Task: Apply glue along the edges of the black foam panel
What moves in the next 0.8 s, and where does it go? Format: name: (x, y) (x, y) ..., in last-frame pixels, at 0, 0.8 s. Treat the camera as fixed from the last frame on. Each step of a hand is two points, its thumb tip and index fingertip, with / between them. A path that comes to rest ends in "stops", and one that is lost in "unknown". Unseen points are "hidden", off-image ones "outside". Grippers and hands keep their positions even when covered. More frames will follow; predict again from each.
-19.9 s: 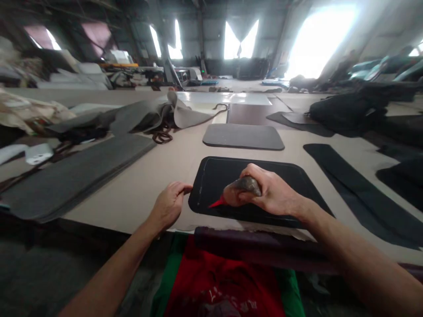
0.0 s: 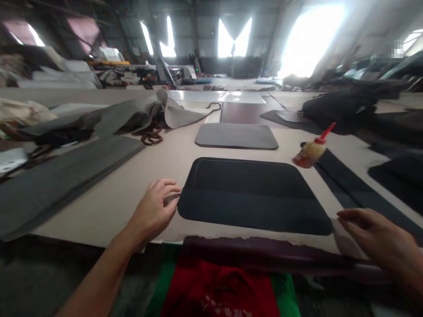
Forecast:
left hand: (178, 196)/(182, 191) (221, 237)/(227, 204)
right hand: (339, 218)/(341, 218) (270, 234)/(281, 204)

